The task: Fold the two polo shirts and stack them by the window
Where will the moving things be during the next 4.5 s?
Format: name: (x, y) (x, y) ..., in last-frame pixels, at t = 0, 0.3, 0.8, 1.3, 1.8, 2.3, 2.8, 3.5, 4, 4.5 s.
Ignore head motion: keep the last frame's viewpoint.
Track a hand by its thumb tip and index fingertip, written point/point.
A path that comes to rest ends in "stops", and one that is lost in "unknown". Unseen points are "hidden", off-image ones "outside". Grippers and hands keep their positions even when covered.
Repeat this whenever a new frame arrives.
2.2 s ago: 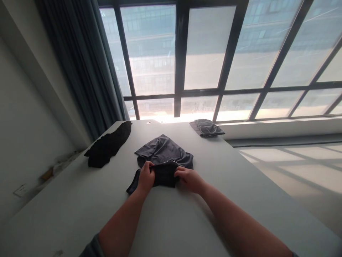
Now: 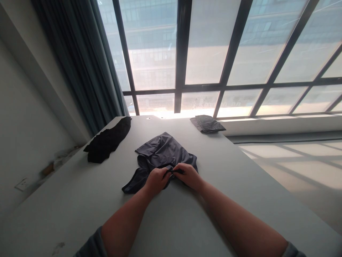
left hand: (169, 173)/(168, 177) (168, 172)/(167, 176) (167, 170)/(167, 174) (170, 173)/(168, 177) (168, 171)/(169, 174) (166, 174)/(164, 174) (147, 163)/(149, 160) (153, 161)/(151, 161) (154, 162)/(154, 160) (150, 157)/(151, 156)
right hand: (174, 173)/(173, 172) (174, 173)/(173, 172) (174, 172)/(174, 171) (174, 170)/(175, 172) (178, 165)/(177, 166) (179, 163)/(183, 165) (178, 173)/(182, 173) (186, 159)/(187, 154) stops

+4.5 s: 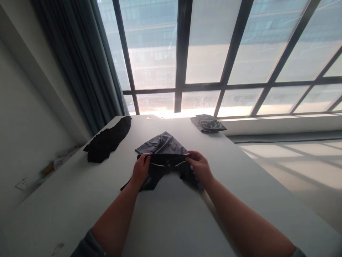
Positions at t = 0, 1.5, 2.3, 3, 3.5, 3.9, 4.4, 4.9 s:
left hand: (150, 156)/(151, 156) (164, 171)/(165, 167) (164, 170)/(164, 170) (165, 174)/(166, 175) (168, 174)/(166, 177) (168, 176)/(166, 178) (169, 175)/(165, 178) (169, 180)/(162, 182)
right hand: (185, 158)/(186, 153) (177, 173)/(174, 166) (179, 170)/(175, 170) (178, 173)/(174, 173) (174, 176)/(174, 177) (175, 175)/(174, 176) stops

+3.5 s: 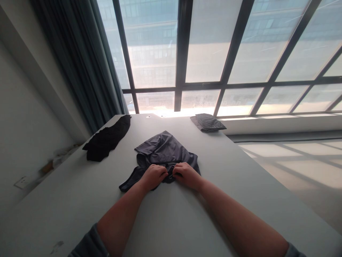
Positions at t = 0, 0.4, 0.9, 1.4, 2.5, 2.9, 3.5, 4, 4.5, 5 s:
left hand: (167, 173)/(166, 176) (168, 175)/(166, 177) (168, 174)/(164, 177) (169, 179)/(162, 181) (169, 177)/(162, 180) (166, 173)/(160, 176) (154, 163)/(153, 163) (168, 179)/(170, 169) (169, 176)/(163, 176) (168, 173)/(161, 177)
right hand: (173, 175)/(174, 176) (175, 174)/(173, 175) (175, 175)/(174, 175) (175, 177)/(174, 175) (175, 176)/(173, 175) (174, 172)/(181, 171) (180, 163)/(186, 165) (175, 175)/(174, 171) (174, 178)/(179, 178) (179, 172)/(183, 173)

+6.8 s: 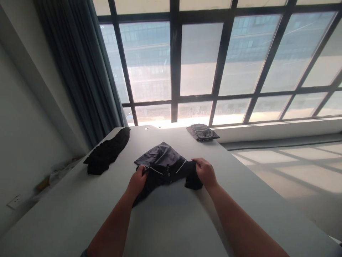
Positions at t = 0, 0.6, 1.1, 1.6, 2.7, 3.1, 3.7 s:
dark gray polo shirt with white trim: (164, 168) (166, 148) (168, 150) (167, 146) (161, 159) (165, 161) (174, 178)
left hand: (148, 170)/(147, 172) (143, 134)/(135, 134) (127, 104)/(124, 106) (115, 81)/(115, 82) (66, 4)/(67, 9) (88, 29)/(90, 26) outside/(80, 39)
right hand: (197, 163)/(191, 160) (212, 123)/(206, 119) (222, 89)/(218, 91) (229, 79)/(236, 84) (254, 38)/(251, 43) (239, 28)/(235, 36) (274, 27)/(288, 10)

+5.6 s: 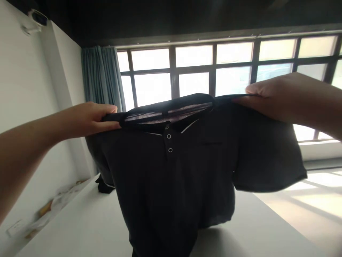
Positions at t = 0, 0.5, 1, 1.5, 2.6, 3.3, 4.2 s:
dark gray polo shirt with white trim: (179, 178) (190, 183) (190, 175) (176, 204) (183, 206) (178, 204) (168, 205)
left hand: (120, 127)/(110, 124) (116, 113)/(116, 116) (138, 118)/(129, 115) (158, 166)/(157, 165) (169, 170)/(165, 167) (171, 168)/(169, 166) (152, 169)/(150, 167)

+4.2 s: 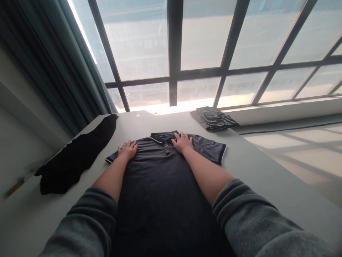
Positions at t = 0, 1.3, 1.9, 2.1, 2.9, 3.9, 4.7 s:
dark gray polo shirt with white trim: (163, 191) (162, 191) (170, 191) (174, 194) stops
left hand: (137, 145)/(135, 141) (127, 151)/(128, 144) (129, 157)/(127, 150) (128, 156)/(125, 150) (127, 154)/(122, 148) (125, 153)/(118, 150) (121, 155)/(111, 153)

